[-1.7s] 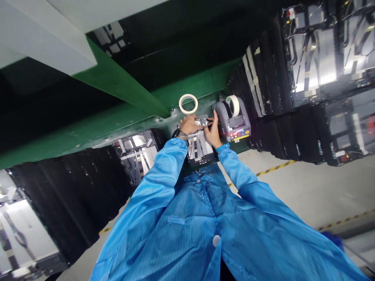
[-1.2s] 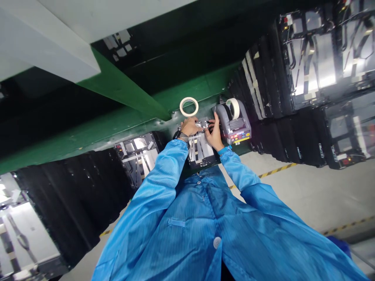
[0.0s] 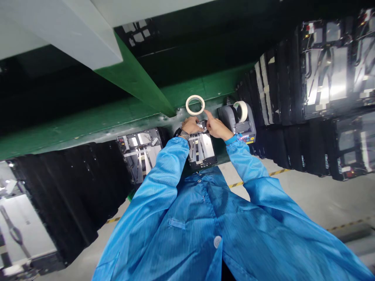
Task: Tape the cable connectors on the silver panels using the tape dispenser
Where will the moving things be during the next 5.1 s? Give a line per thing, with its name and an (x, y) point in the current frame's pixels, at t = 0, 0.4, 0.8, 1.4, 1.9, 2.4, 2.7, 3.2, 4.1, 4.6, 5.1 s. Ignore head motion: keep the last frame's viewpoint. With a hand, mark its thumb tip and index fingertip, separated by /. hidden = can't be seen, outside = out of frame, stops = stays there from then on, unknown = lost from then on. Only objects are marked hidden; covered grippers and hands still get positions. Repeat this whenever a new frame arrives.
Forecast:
small strip of tape: (205, 111) (206, 110) (205, 111) (209, 104) (217, 108) (218, 111) (178, 126) (181, 127) (181, 125) (184, 124) (189, 138)
left hand: (204, 132)/(199, 122) (204, 131)/(199, 122) (204, 131)/(200, 122) (205, 131)/(199, 122) (205, 127)/(198, 119) (196, 150)/(191, 146) (190, 141)/(184, 138) (190, 141)/(185, 137) (185, 139)/(185, 137) (188, 137)/(185, 137) (188, 136)/(180, 133)
right hand: (207, 128)/(203, 109) (206, 130)/(204, 110) (204, 130)/(204, 109) (204, 129)/(209, 105) (206, 126)/(217, 110) (209, 127)/(217, 113) (190, 135)/(180, 126) (192, 138)/(183, 129) (193, 135)/(183, 127) (194, 136)/(185, 126) (195, 143)/(191, 137)

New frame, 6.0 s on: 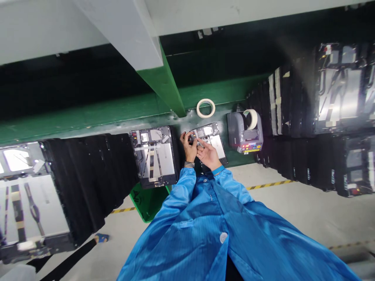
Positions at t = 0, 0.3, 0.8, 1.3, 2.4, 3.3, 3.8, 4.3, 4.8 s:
silver panel with cables: (208, 145) (208, 145) (208, 145) (207, 145) (206, 148) (160, 162) (151, 158) stops
left hand: (196, 139)/(194, 134) (195, 139)/(194, 134) (195, 139)/(195, 135) (195, 138)/(196, 136) (195, 137)/(188, 133) (152, 171)/(138, 157) (144, 169)/(138, 160) (180, 168)/(176, 152) (211, 168)/(210, 159)
right hand: (204, 143)/(198, 139) (204, 143)/(198, 139) (204, 142)/(198, 139) (206, 143)/(198, 141) (219, 150)/(225, 141) (178, 186)/(182, 158) (161, 183)/(167, 155) (245, 170)/(245, 173) (248, 152)/(248, 154)

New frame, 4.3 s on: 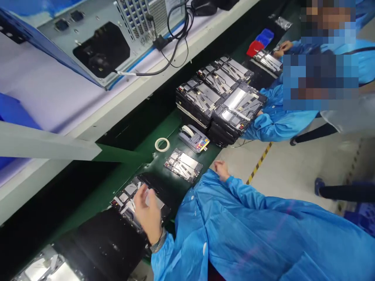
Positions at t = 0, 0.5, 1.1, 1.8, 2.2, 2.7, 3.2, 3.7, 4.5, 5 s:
small strip of tape: hidden (206, 148) (206, 150) (193, 148) (186, 147) (172, 141) (170, 141) (170, 147) stops
left hand: (152, 190)/(146, 183) (186, 176)/(183, 171) (184, 176)/(181, 172) (179, 168)/(171, 169) (178, 166)/(167, 168) (178, 159)/(169, 158) (177, 159)/(170, 158) (177, 158)/(166, 158) stops
right hand: (210, 159)/(212, 161) (206, 147)/(208, 148) (206, 149)/(210, 148) (189, 165)/(186, 154) (186, 158)/(186, 147) (177, 153)/(174, 141) (176, 155)/(173, 143) (180, 156)/(171, 147) (179, 156)/(169, 145) (179, 157)/(168, 143)

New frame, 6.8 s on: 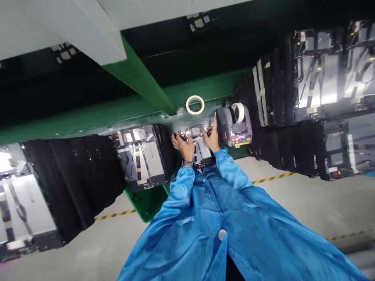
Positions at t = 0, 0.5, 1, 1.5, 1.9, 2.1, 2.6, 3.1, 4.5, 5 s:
small strip of tape: (215, 114) (214, 116) (214, 117) (214, 117) (213, 116) (213, 115) (185, 124) (175, 128) (188, 141) (188, 140)
left hand: (188, 136)/(179, 133) (190, 141)/(181, 137) (189, 141)/(181, 137) (187, 144)/(179, 139) (188, 145)/(182, 141) (185, 144)/(182, 141) (184, 143)/(182, 141) (183, 141)/(181, 141) (186, 140)/(182, 137) (187, 139)/(188, 136)
right hand: (205, 132)/(216, 118) (205, 134)/(215, 119) (205, 134)/(215, 121) (205, 132)/(214, 120) (204, 132)/(213, 119) (205, 132)/(213, 119) (189, 138)/(185, 125) (186, 138)/(177, 129) (196, 141)/(191, 139) (198, 139)/(191, 139)

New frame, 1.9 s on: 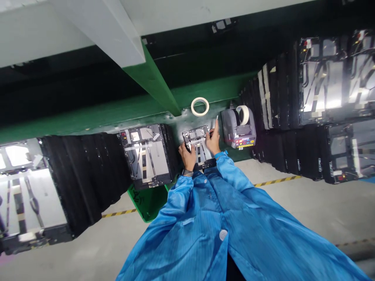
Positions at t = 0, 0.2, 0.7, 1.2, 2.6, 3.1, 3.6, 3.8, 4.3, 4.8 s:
small strip of tape: (217, 117) (217, 116) (189, 124) (180, 128) (192, 141) (192, 140) (192, 140) (192, 139) hidden hidden
left hand: (192, 145)/(186, 141) (189, 144)/(186, 141) (188, 143)/(186, 141) (187, 141)/(185, 141) (190, 140)/(186, 137) (191, 140)/(192, 137) (191, 140)/(192, 136) (190, 140)/(192, 136) (192, 140)/(191, 138) (195, 150)/(190, 148)
right hand: (208, 133)/(217, 121) (209, 133)/(217, 121) (193, 139)/(190, 125) (191, 138)/(181, 129) (200, 142)/(195, 139) (202, 140)/(195, 139) (199, 144)/(194, 138) (198, 146)/(192, 138) (218, 150)/(217, 141) (215, 153)/(216, 145)

